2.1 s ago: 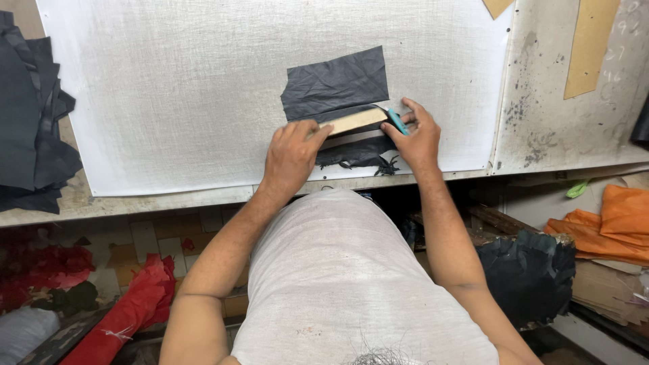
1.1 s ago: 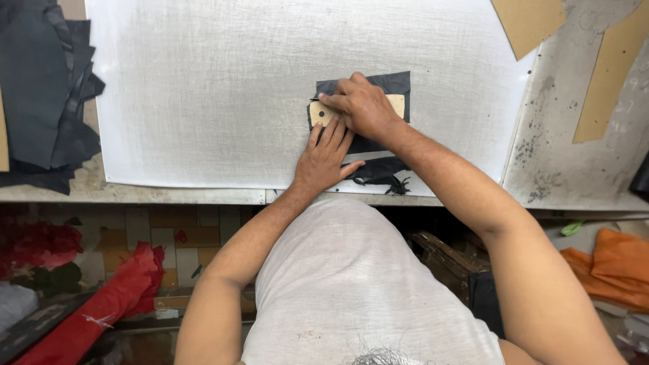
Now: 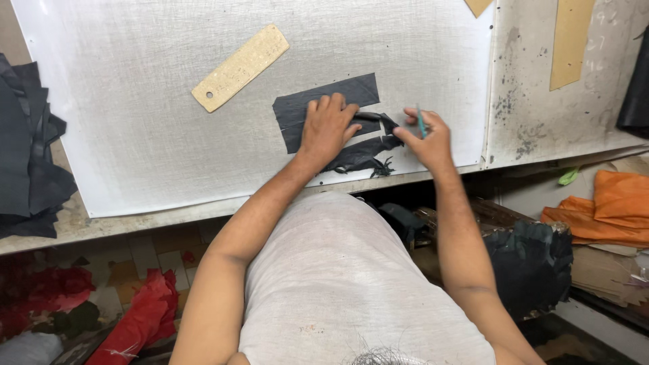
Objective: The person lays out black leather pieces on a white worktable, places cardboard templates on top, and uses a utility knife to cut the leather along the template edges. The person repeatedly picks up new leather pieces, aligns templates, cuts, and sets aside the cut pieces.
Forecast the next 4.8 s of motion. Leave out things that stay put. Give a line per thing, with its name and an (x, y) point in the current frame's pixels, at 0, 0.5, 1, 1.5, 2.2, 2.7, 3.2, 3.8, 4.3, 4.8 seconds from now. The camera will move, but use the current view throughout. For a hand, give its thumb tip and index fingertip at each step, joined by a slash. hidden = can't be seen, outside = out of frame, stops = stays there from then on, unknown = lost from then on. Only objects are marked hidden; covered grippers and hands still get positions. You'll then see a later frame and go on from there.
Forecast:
small narrow cardboard template: (240, 68) (240, 68) (240, 68) (240, 68) (276, 86) (411, 128) (436, 137) (512, 76) (492, 65) (492, 65)
teal utility knife: (421, 123) (470, 119) (377, 83) (31, 105) (303, 88) (441, 134) (452, 147) (494, 65) (466, 68) (466, 68)
rectangular black leather piece: (324, 97) (318, 100) (292, 140) outside hidden hidden hidden hidden hidden hidden
ragged black leather offcut: (367, 154) (402, 142) (406, 148) (406, 148) (406, 148) (402, 137) hidden hidden hidden hidden
wide rectangular cardboard template: outside outside outside outside outside (76, 52) stops
bundle of ragged black leather: (525, 269) (525, 269) (525, 269) (525, 269) (525, 269) (525, 269) (525, 269) (525, 269) (525, 269) (547, 267)
left hand: (359, 125)/(353, 110) (352, 104)/(345, 82) (322, 125)/(313, 110) (1, 249)/outside outside (250, 153)/(247, 137) (300, 153)/(296, 121) (356, 187)/(364, 157) (346, 188)/(351, 155) (349, 198)/(359, 168)
right hand: (400, 132)/(406, 117) (455, 131)/(465, 120) (328, 115)/(329, 91) outside (267, 124)/(256, 90) (435, 142)/(441, 136) (459, 138)/(455, 135) (470, 80)/(504, 65) (407, 189)/(414, 176) (486, 264)/(510, 263)

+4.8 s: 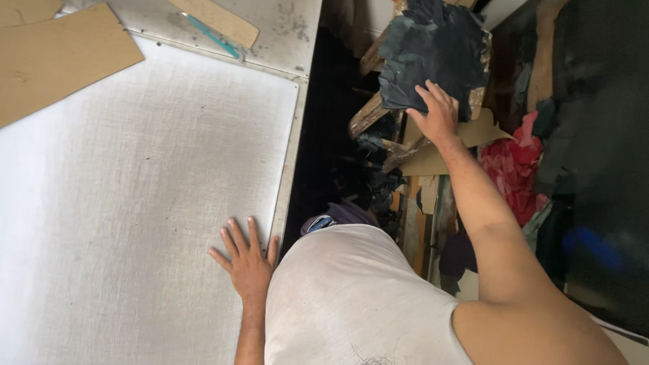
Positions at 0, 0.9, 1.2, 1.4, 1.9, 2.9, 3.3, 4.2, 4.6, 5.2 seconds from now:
bundle of ragged black leather: (433, 56) (427, 32) (446, 38) (466, 12) outside outside outside outside stops
left hand: (273, 239)/(247, 221) (262, 242)/(243, 231) (258, 237)/(249, 229) (253, 223)/(249, 212) outside outside outside outside outside outside
right hand: (408, 110)/(416, 85) (429, 60)/(431, 48) (454, 38)/(451, 36) (478, 5)/(451, 3) outside/(74, 357) (193, 304)/(182, 295) (113, 296)/(116, 286) outside (144, 350)/(103, 341) outside

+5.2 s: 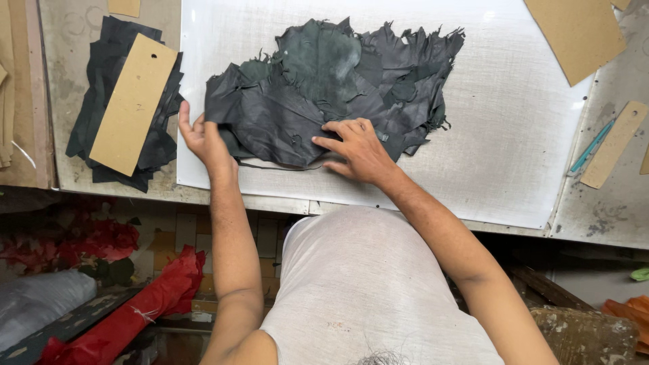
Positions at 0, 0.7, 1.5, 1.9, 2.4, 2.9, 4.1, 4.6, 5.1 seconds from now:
bundle of ragged black leather: (375, 81) (375, 81) (375, 81) (375, 81) (375, 81) (367, 87) (367, 71) (380, 79) (375, 88)
large black leather piece with hole: (274, 120) (382, 136) (382, 127) (392, 125) (372, 157) outside (542, 99) stops
black leather piece with tail: hidden hidden hidden hidden hidden hidden (421, 133) (616, 178) hidden
left hand: (209, 119)/(178, 107) (284, 164)/(294, 151) (253, 98)/(257, 83) (380, 112)/(371, 88) (383, 138)/(384, 124) (306, 108)/(295, 97) (365, 127)/(371, 111) (330, 109)/(321, 94) unknown
right hand: (329, 159)/(322, 141) (483, 73)/(484, 71) (456, 115)/(465, 92) (465, 122)/(468, 108) (412, 156)/(407, 148) (611, 64)/(623, 48) (449, 144)/(452, 122) outside unknown

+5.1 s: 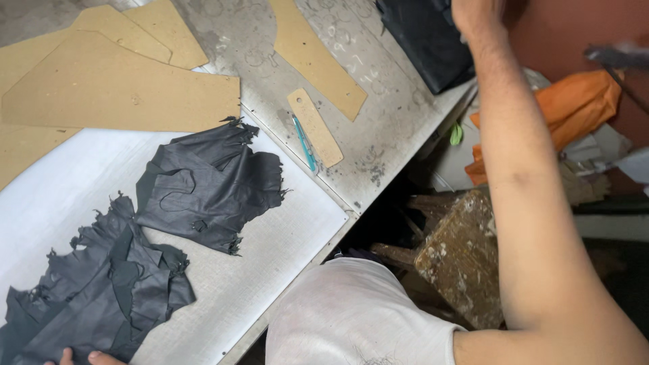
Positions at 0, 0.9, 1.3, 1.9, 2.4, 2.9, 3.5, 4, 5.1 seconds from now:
bundle of ragged black leather: (96, 289) outside (70, 335) (50, 363) outside (51, 354) (141, 319) (164, 301) (449, 243)
large black leather piece with hole: (210, 188) (210, 188) (210, 188) (210, 188) (210, 188) (237, 213) hidden hidden hidden
folded black and green leather piece: hidden hidden (178, 280) (205, 188) (204, 179) (205, 179) hidden hidden hidden

